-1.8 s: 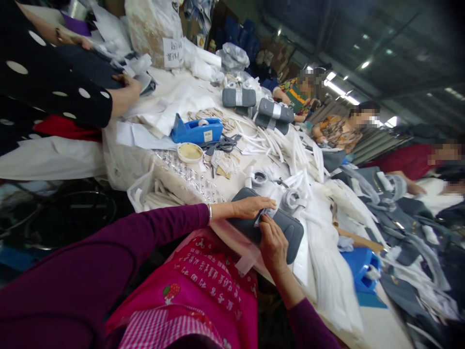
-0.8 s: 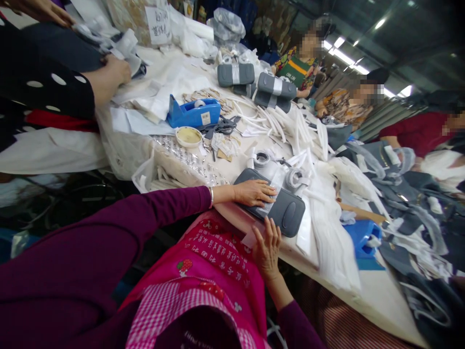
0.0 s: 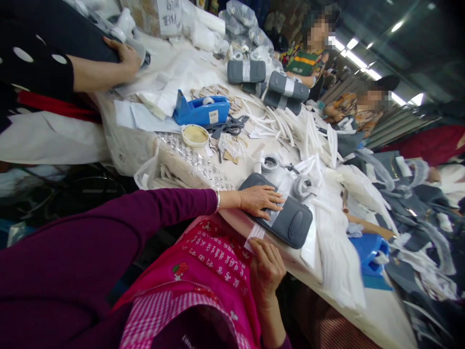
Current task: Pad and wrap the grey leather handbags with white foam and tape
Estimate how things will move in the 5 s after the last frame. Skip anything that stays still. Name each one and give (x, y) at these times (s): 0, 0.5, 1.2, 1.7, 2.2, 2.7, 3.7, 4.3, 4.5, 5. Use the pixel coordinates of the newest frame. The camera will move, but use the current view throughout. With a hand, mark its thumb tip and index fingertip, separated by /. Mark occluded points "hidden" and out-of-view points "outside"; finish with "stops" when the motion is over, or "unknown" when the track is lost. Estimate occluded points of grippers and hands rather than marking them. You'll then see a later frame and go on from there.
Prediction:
grey leather handbag with coiled straps: (279, 206) (275, 206) (271, 208) (266, 207) (255, 198) (254, 197) (270, 209) stops
translucent tape strip: (255, 238) (270, 214) (273, 207) (280, 203) (281, 200) (283, 200) (271, 210) (269, 212) (269, 212) (274, 205)
left hand: (268, 221)/(282, 213) (266, 212)/(268, 217) (265, 216)/(275, 212) (266, 217)/(277, 214) (267, 212)/(281, 213) (266, 213)/(282, 212) (264, 217)/(274, 214) stops
right hand: (259, 251)/(248, 243) (279, 201)/(277, 205) (279, 200)/(278, 204) (334, 209)/(331, 205) unknown

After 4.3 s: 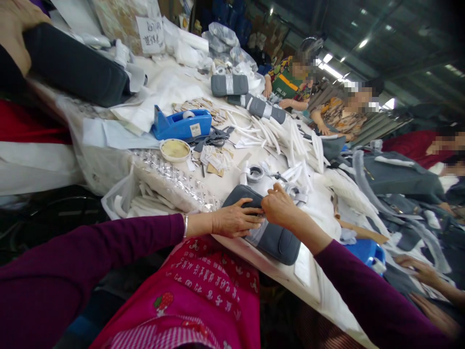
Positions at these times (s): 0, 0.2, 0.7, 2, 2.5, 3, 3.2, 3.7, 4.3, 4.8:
grey leather handbag with coiled straps: (264, 221) (263, 221) (264, 221) (248, 213) (253, 222) stops
translucent tape strip: (258, 227) (258, 227) (263, 219) (259, 214) (255, 228) stops
brown hang tag with string: hidden hidden hidden hidden hidden hidden hidden (260, 161) (295, 170) (288, 175)
left hand: (250, 234)/(263, 231) (249, 234)/(262, 230) (251, 234)/(260, 232) (227, 222)/(228, 192) (230, 147)/(232, 145) (247, 114)/(245, 115) (271, 116)/(272, 116) (310, 137)/(316, 135) (330, 144)/(326, 140) (348, 146)/(348, 147)
right hand: (267, 209)/(267, 212) (266, 209)/(265, 212) (275, 195)/(276, 189) unknown

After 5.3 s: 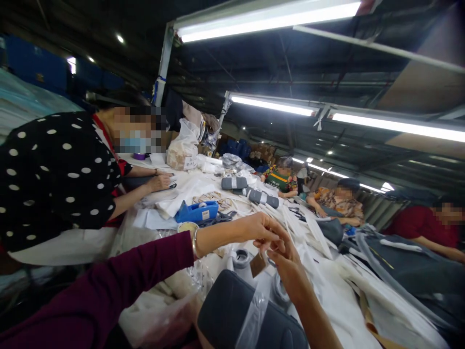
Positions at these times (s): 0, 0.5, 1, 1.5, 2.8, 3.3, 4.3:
brown hang tag with string: (258, 264) (307, 274) hidden hidden (281, 254) (279, 254) (304, 263)
left hand: (281, 244)/(292, 244) (287, 233)/(292, 229) (273, 269)/(276, 272) (271, 267)/(273, 265) (274, 249)/(270, 241) (280, 245)/(279, 239) (283, 269)/(283, 272)
right hand: (268, 250)/(269, 231) (300, 249)/(298, 250) (283, 261)/(286, 266) (277, 265)/(275, 267) (283, 256)/(284, 260) (282, 256)/(282, 257) (305, 263)/(306, 265)

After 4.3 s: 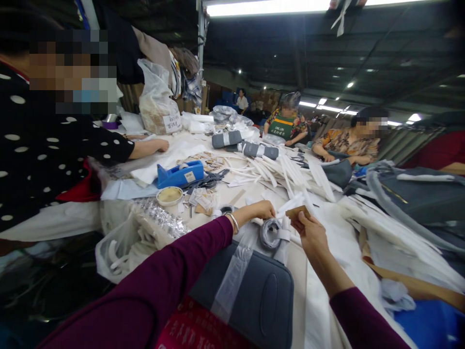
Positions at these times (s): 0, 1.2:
grey leather handbag with coiled straps: (243, 283) (235, 272)
left hand: (273, 221)/(274, 223) (287, 270)/(306, 283)
right hand: (297, 213)/(300, 214) (274, 303)/(282, 286)

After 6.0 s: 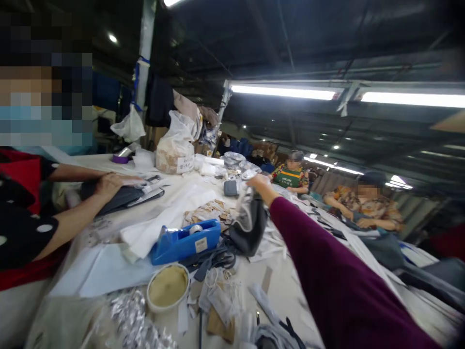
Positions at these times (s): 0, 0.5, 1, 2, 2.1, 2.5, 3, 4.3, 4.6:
grey leather handbag with coiled straps: (270, 341) (270, 341) outside outside outside outside outside outside outside
long white foam pad: hidden (315, 231) (357, 256) hidden hidden hidden hidden hidden hidden

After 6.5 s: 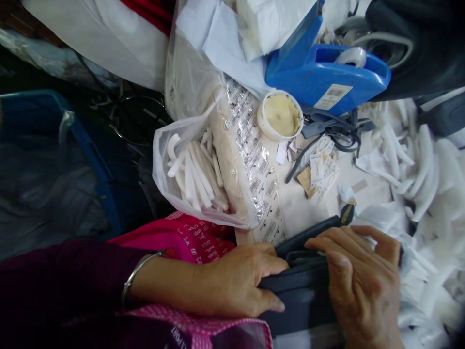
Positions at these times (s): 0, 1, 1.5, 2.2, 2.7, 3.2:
grey leather handbag with coiled straps: (305, 286) (401, 310) (391, 290) (350, 338) (327, 308) (323, 323)
white foam pad: hidden hidden hidden (308, 210) (274, 236) (285, 255)
left hand: (288, 322)/(279, 299) (455, 208)/(420, 212) outside (293, 211)/(314, 178) (307, 227)/(347, 210) (300, 249)/(340, 256)
right hand: (335, 251)/(311, 252) (291, 221)/(295, 230) (293, 214)/(285, 208) (316, 235)/(304, 248) (355, 266)/(337, 281) (360, 269)/(342, 286)

